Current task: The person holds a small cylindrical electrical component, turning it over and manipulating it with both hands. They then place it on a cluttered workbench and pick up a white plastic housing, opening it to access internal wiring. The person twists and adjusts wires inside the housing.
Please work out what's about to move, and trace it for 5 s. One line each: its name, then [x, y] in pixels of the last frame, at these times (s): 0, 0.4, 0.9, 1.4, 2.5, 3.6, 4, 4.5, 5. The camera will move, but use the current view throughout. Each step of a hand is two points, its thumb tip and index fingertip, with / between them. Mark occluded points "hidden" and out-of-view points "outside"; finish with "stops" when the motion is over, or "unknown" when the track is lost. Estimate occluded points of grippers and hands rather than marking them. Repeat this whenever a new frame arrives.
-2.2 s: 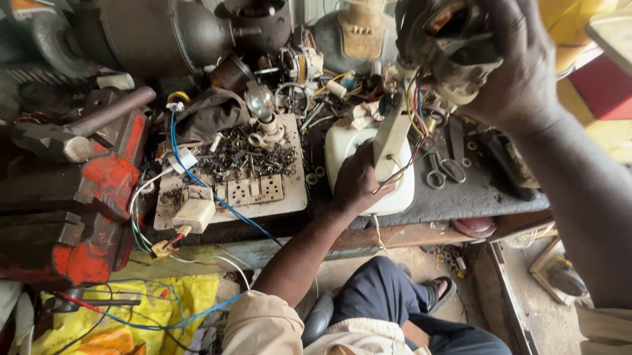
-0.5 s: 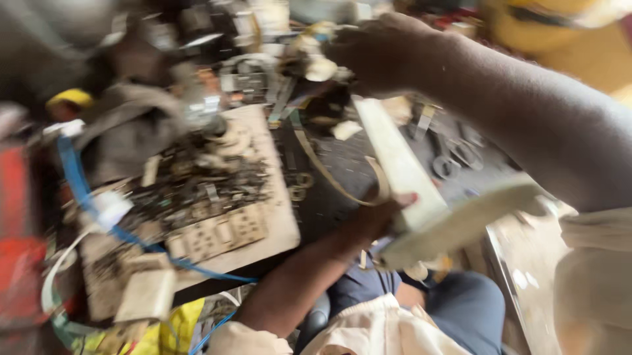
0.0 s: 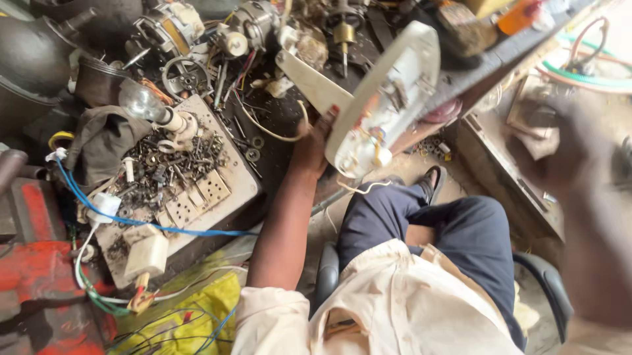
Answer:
white table fan body: [365, 99] [376, 100] [410, 105] [385, 139] [410, 123] stops
fan wires with white capacitor: [373, 150] [373, 150] [373, 150] [373, 150] [373, 150] [383, 179] [384, 181] [385, 187] [389, 187]
left hand: [332, 111]/[337, 104] [339, 114]/[348, 113] [357, 146]/[358, 130] [346, 148]/[353, 136] [415, 187]/[400, 172] [398, 177]/[392, 173] [409, 184]/[399, 177] [402, 175]/[397, 175] [401, 176]/[395, 176]
right hand: [506, 137]/[527, 107] [516, 292]/[535, 276] [505, 299]/[523, 280] [523, 289]/[539, 258] [437, 216]/[442, 202] [409, 188]/[417, 166] [417, 173]/[420, 166] [428, 180]/[423, 183] [438, 183]/[436, 179]

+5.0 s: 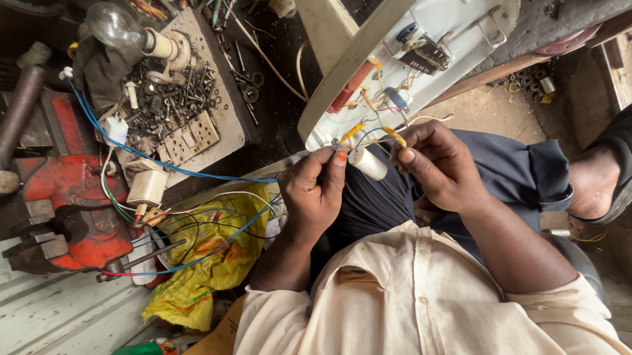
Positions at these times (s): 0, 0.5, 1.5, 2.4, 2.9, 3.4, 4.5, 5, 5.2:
white table fan body: [400, 61] [400, 61] [400, 61] [400, 61] [400, 61] [400, 61] [400, 61] [392, 47] [398, 32]
fan wires with white capacitor: [366, 146] [369, 145] [360, 142] [362, 143] [367, 141] [363, 144] [381, 143] [393, 112] [381, 104]
left hand: [344, 154]/[340, 152] [342, 153]/[333, 153] [354, 157]/[341, 141] [369, 152]/[354, 164] [361, 153]/[351, 161] [346, 149]/[332, 142] [345, 138]/[349, 149] [378, 88]/[381, 76] [369, 92]/[377, 77]
right hand: [407, 155]/[408, 148] [417, 157]/[415, 141] [383, 218]/[368, 195] [386, 208]/[381, 190] [406, 135]/[397, 125] [402, 139]/[392, 135] [409, 127]/[408, 126] [418, 99]/[414, 101] [409, 108]/[408, 109]

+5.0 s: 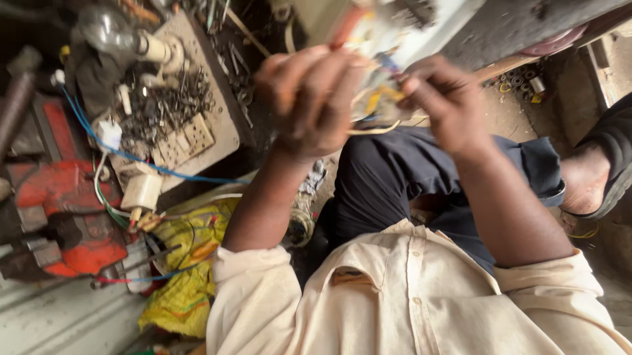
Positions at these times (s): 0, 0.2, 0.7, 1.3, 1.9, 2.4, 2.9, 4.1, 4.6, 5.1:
white table fan body: [380, 35] [388, 19] [377, 21] stops
fan wires with white capacitor: [383, 99] [373, 91] [389, 88] [390, 87] [385, 76] hidden hidden [395, 96] stops
left hand: [362, 67]/[362, 53] [355, 72]/[360, 55] [386, 87]/[391, 42] [385, 80]/[388, 47] [382, 70]/[378, 28] [401, 58]/[386, 24] [403, 64]/[409, 39] [394, 94]/[402, 59] [396, 95]/[409, 59] [390, 95]/[407, 59]
right hand: [406, 83]/[403, 86] [397, 93]/[397, 94] [399, 96]/[395, 97] [397, 95]/[398, 95] [394, 86]/[402, 63] [397, 79]/[390, 70] [407, 76]/[397, 68] [399, 104]/[401, 104] [400, 101]/[408, 102] [402, 105]/[415, 106]

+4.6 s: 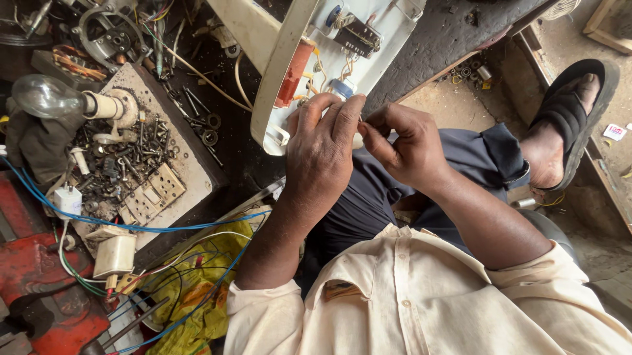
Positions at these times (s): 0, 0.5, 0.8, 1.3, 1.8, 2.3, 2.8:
left hand: [357, 127]/[361, 94] [352, 128]/[359, 95] [351, 127]/[358, 93] [346, 119]/[344, 88] [344, 109]/[331, 74] [346, 107]/[335, 74] [341, 147]/[314, 128]
right hand: [363, 130]/[371, 129] [366, 133]/[378, 133] [368, 136]/[385, 115] [364, 128]/[365, 119] [390, 125]/[387, 117] [388, 134]/[390, 128] [386, 134]/[389, 128]

